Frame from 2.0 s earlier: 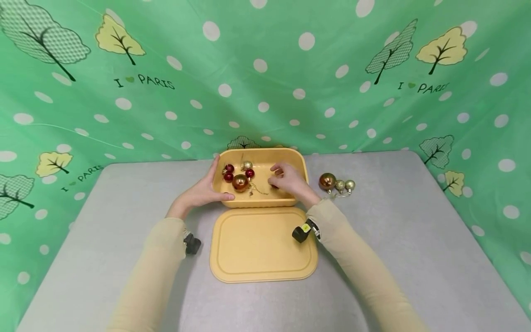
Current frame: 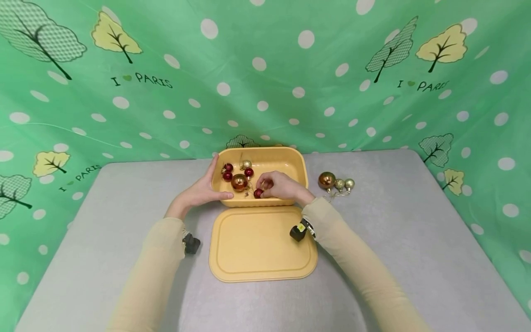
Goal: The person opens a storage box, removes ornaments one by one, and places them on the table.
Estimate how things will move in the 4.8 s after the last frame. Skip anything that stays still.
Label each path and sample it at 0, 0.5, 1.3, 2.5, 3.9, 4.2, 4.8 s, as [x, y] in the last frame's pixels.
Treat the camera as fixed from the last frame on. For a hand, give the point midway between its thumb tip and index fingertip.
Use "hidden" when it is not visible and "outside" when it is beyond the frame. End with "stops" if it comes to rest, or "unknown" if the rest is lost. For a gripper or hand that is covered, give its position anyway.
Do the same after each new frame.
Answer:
small red ball ornament: [259, 194] [257, 183] [275, 173] [330, 180] [360, 184] stops
right hand: [256, 194] [253, 180] [270, 172] [323, 179] [360, 182] stops

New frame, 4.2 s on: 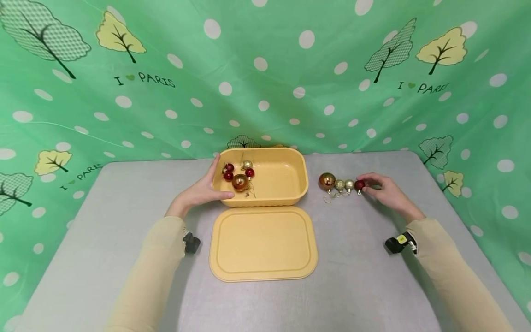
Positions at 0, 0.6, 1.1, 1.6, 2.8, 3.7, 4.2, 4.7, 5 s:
right hand: [360, 184] [358, 184] [359, 183] [351, 178] [300, 181] [263, 179] [246, 179] [238, 180] [232, 185]

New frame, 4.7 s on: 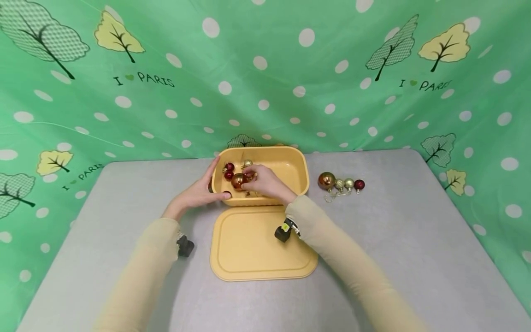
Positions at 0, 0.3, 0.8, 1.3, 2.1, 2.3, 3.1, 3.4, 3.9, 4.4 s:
large bronze ball ornament: [239, 182] [236, 186] [235, 186] [237, 180] [256, 176] [262, 177] [294, 181] [308, 183] [325, 190] [330, 198]
right hand: [238, 180] [233, 185] [230, 184] [235, 178] [256, 173] [259, 173] [290, 179] [305, 182] [323, 189] [328, 197]

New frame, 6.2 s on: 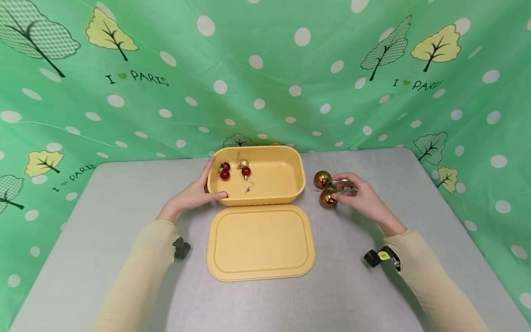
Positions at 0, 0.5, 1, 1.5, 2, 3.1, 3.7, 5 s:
small red ball ornament: [223, 194] [223, 194] [223, 194] [223, 194] [223, 194] [227, 194] [235, 183] [287, 172]
right hand: [331, 188] [315, 181] [270, 184] [241, 185] [221, 191] [223, 197] [231, 184] [284, 172]

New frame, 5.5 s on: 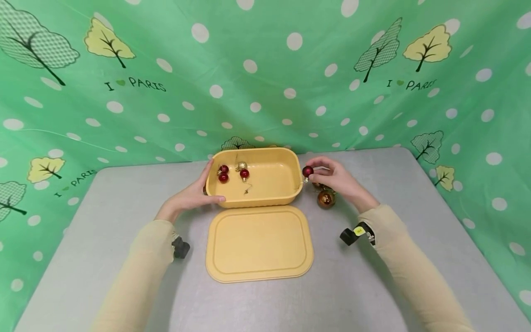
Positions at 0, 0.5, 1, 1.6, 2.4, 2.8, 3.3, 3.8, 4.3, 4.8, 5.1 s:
small red ball ornament: [308, 172] [331, 176] [344, 185] [342, 190] [339, 198] stops
right hand: [306, 172] [328, 175] [342, 186] [343, 196] [341, 200] [342, 200] [336, 188] [312, 180] [284, 176] [264, 178] [256, 179]

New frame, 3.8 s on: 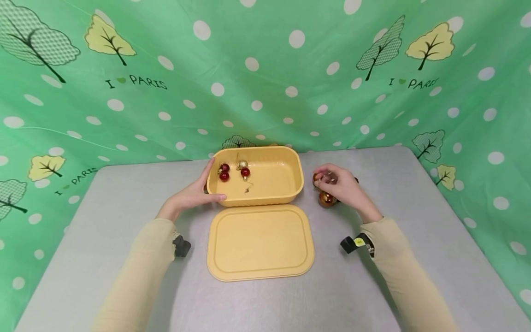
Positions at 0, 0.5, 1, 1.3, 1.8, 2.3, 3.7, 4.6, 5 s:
small red ball ornament: [246, 172] [246, 172] [246, 172] [246, 172] [246, 172] [244, 172] [241, 183] [256, 178] [271, 178]
right hand: [313, 179] [285, 175] [265, 177] [257, 178] [245, 174] [237, 171] [237, 184] [252, 178] [269, 177]

